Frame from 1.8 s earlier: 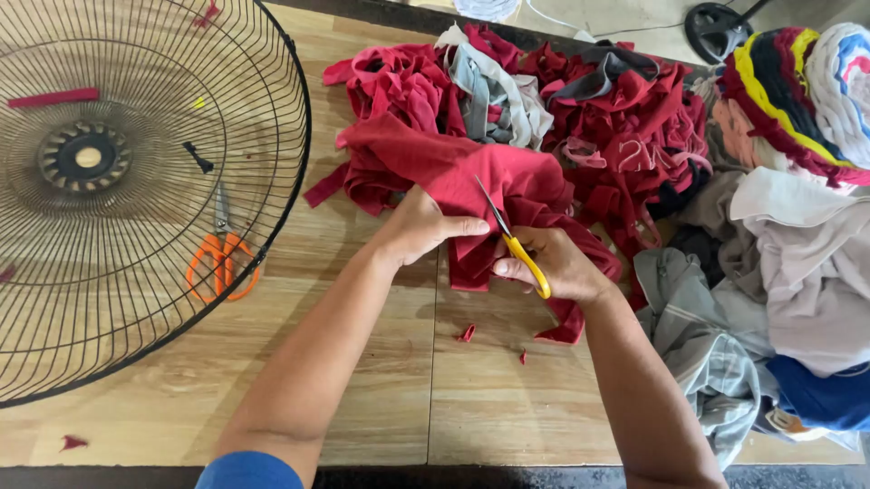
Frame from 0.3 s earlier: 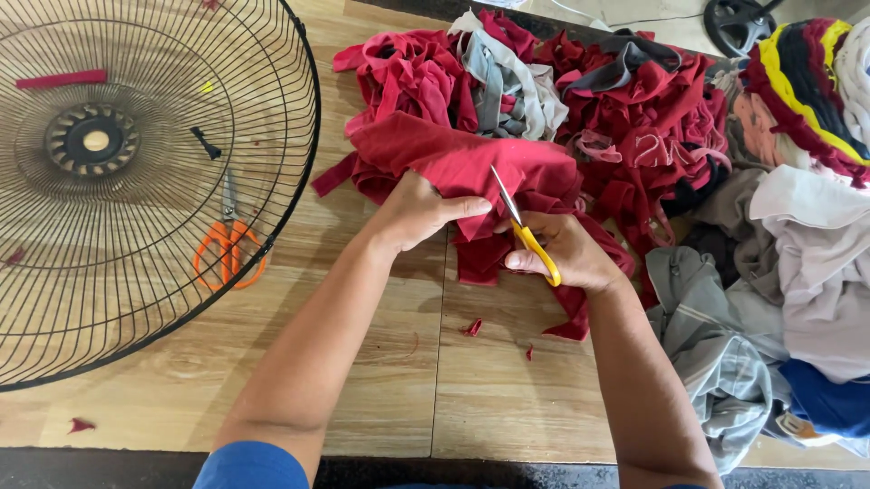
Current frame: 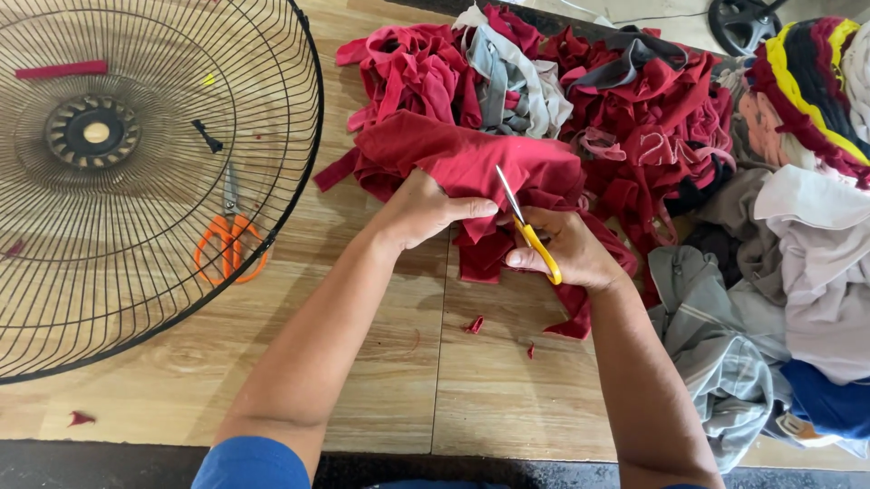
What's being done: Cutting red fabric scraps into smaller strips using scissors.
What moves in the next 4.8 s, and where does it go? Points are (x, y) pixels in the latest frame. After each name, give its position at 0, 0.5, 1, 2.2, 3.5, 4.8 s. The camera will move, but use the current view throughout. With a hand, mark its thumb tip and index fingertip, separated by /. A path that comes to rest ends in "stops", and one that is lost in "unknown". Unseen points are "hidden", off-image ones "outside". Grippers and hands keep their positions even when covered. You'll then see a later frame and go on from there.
left hand: (497, 215)/(475, 207) (485, 203)/(478, 188) (481, 193)/(470, 188) (489, 206)/(476, 194) (480, 191)/(472, 171) (477, 203)/(473, 182)

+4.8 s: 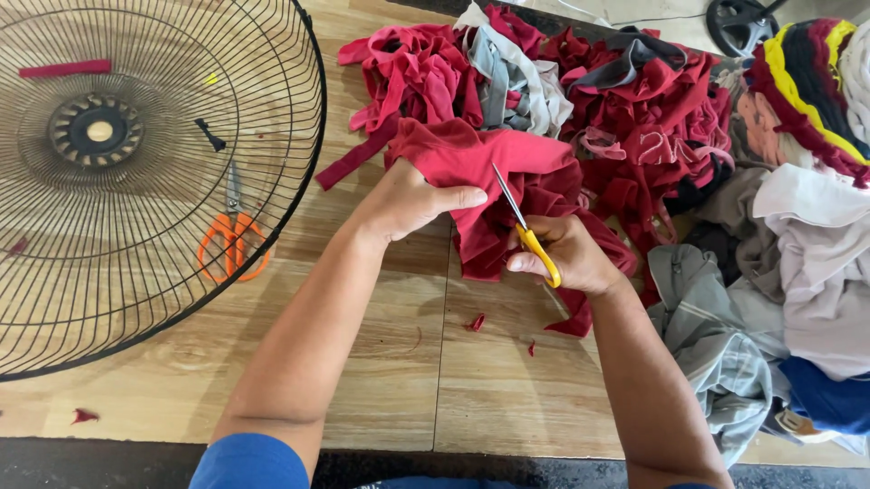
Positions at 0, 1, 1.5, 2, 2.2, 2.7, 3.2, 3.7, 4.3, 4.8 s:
yellow-handled scissors: (525, 231) (524, 228) (524, 227) (519, 225) (529, 234) (535, 242) (540, 241) (541, 239) (536, 242) (536, 245)
large piece of red fabric: (500, 182) (497, 184) (502, 190) (499, 190) (503, 190) (507, 201) stops
left hand: (481, 202)/(478, 181) (485, 215)/(484, 178) (498, 219)/(499, 185) (504, 195)/(496, 170) (494, 213)/(494, 176) (477, 251)/(496, 208) (467, 258)/(493, 212) (465, 259)/(492, 213) (474, 267)/(497, 220) (485, 275)/(510, 222)
right hand: (508, 266)/(509, 250) (509, 263)/(505, 244) (506, 261)/(510, 246) (500, 257)/(504, 249) (513, 277)/(516, 258) (548, 296)/(529, 245) (558, 288)/(538, 242) (555, 288)/(536, 245) (547, 295)/(536, 247) (546, 292)/(535, 250)

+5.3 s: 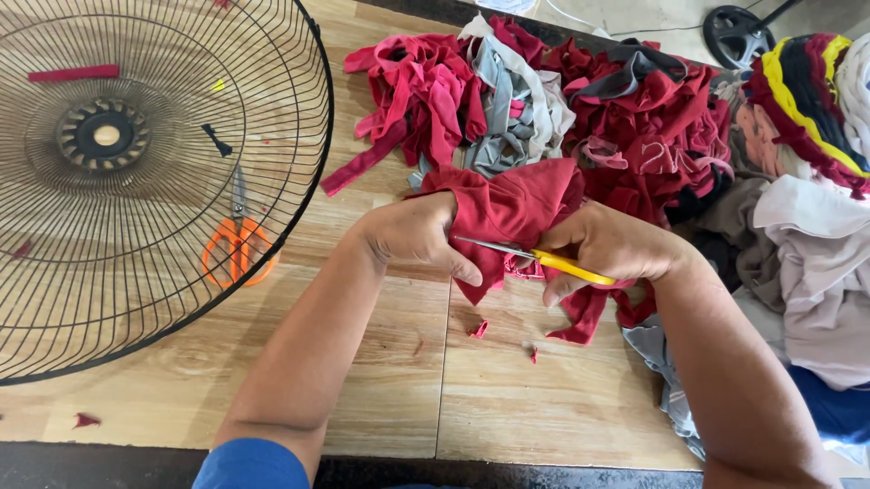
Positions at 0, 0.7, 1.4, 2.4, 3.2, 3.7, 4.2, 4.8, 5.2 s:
yellow-handled scissors: (536, 255) (526, 244) (558, 194) (573, 211) (574, 196) (573, 193) (604, 193) (614, 202) (630, 204)
large piece of red fabric: (508, 213) (505, 205) (508, 209) (510, 191) (508, 194) (509, 195) (516, 197) (525, 200) (528, 200)
left hand: (476, 287)/(501, 244) (483, 270)/(504, 222) (477, 222)/(496, 157) (512, 205)/(475, 123) (507, 196)/(469, 113) (511, 196)/(495, 122) (531, 222)/(526, 197) (529, 220)/(515, 222) (521, 225)/(518, 222)
right hand: (553, 307)/(540, 273) (531, 294)/(539, 266) (529, 236)/(532, 218) (502, 201)/(544, 184) (517, 191)/(535, 179) (519, 201)/(526, 185) (551, 193)/(560, 190) (541, 207)/(562, 202) (555, 210)/(578, 207)

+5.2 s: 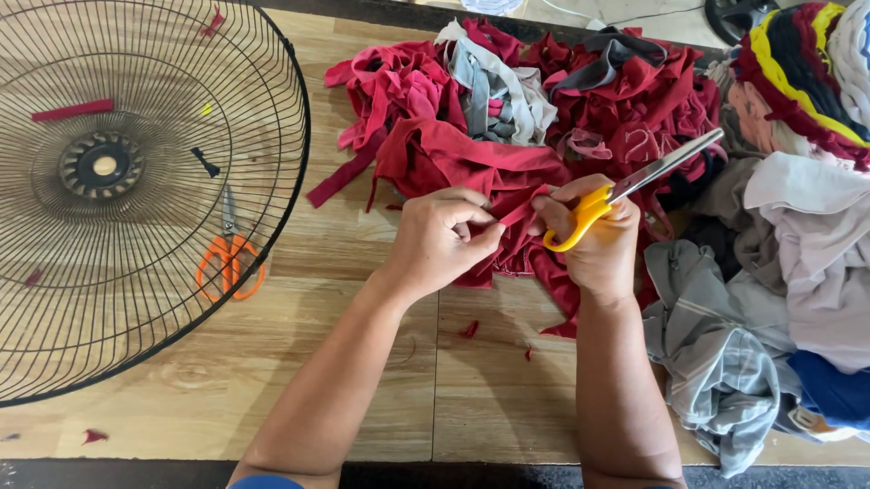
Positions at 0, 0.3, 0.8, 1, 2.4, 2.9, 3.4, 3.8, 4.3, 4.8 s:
yellow-handled scissors: (609, 196) (621, 189) (576, 197) (583, 198) (508, 253) (505, 256) (508, 253) stops
left hand: (499, 224)/(496, 221) (489, 230)/(487, 226) (496, 225)/(493, 209) (491, 218)/(493, 206) (486, 215)/(489, 206) (481, 215)/(485, 209) (475, 207)/(478, 201) (472, 213)/(478, 206) (473, 222)/(479, 211) (480, 230)/(482, 220)
right hand: (536, 206)/(557, 202) (542, 201)/(568, 195) (503, 211)/(529, 174) (515, 205)/(539, 172) (477, 294)/(497, 225) (472, 295)/(491, 228) (482, 284)/(495, 234) (484, 284)/(500, 234) stops

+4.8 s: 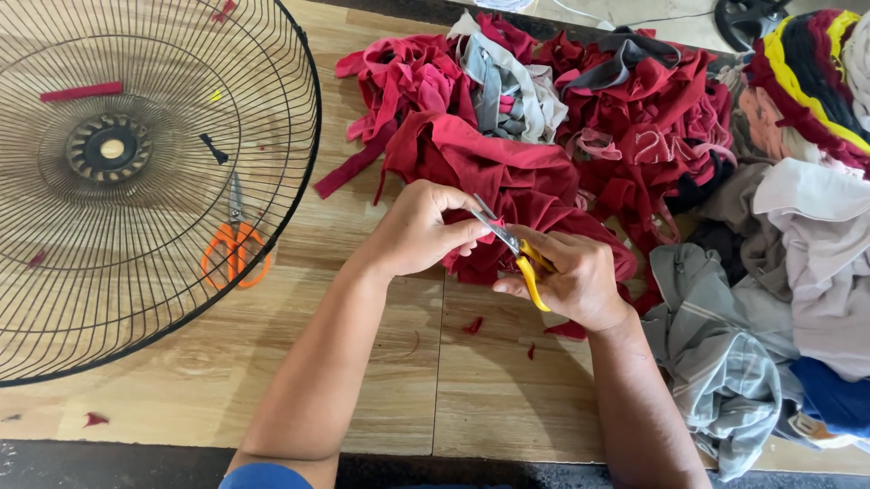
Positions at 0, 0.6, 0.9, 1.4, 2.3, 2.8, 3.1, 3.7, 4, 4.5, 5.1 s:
yellow-handled scissors: (521, 253) (518, 260) (517, 261) (530, 244) (516, 244) (517, 242) (517, 246) (514, 245) (518, 246) (536, 236) (569, 211)
left hand: (488, 228)/(491, 218) (467, 245)/(477, 242) (468, 246)/(475, 242) (481, 221)/(484, 206) (495, 215)/(476, 175) (494, 208)/(474, 172) (493, 205)/(468, 170) (488, 208)/(466, 174) (487, 211)/(465, 175) (506, 191)/(496, 172) (447, 156)/(427, 141)
right hand: (494, 283)/(510, 231) (500, 289)/(510, 245) (499, 290)/(508, 249) (499, 282)/(505, 230) (477, 279)/(508, 211) (482, 273)/(508, 215) (482, 271)/(506, 222) (474, 275)/(504, 226) (484, 270)/(514, 229) (477, 269)/(500, 224) (513, 223)/(543, 186)

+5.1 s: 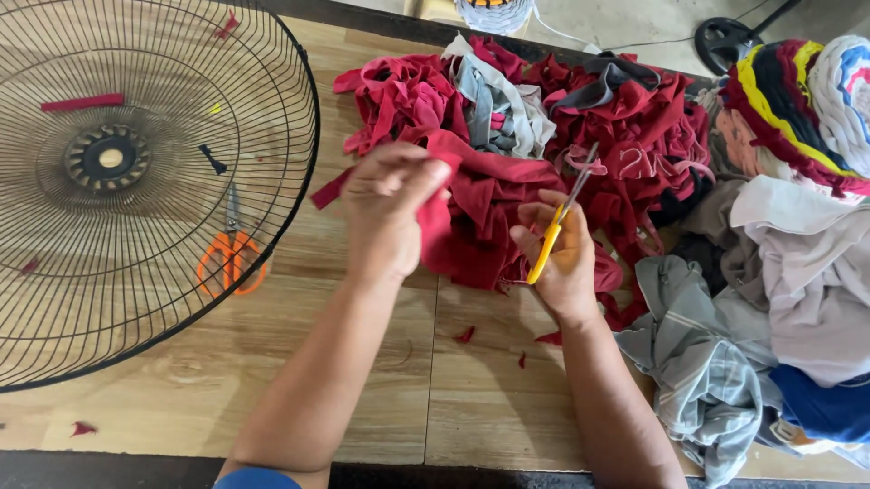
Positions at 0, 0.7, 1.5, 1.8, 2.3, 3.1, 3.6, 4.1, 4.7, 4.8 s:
yellow-handled scissors: (559, 220) (592, 204) (582, 213) (576, 206) (580, 209) (497, 248) (492, 245) (492, 245) (487, 252) (494, 249)
large piece of red fabric: (489, 211) (501, 207) (503, 208) (504, 206) (504, 206) (508, 211) stops
left hand: (441, 167)/(421, 153) (504, 235)/(504, 217) (502, 229)/(501, 226) (500, 227)/(503, 221) (498, 231)/(500, 229) (480, 191)/(455, 165) (485, 205)/(450, 180) (489, 200)/(453, 181) (477, 210)/(475, 203) (479, 214)/(481, 210)
right hand: (504, 232)/(533, 196) (526, 222)/(556, 184) (517, 232)/(546, 186) (517, 223)/(539, 186) (515, 230)/(541, 194) (459, 274)/(476, 223) (467, 270)/(475, 270) (465, 262)/(474, 265) (464, 278)/(467, 280) (474, 274)/(476, 287)

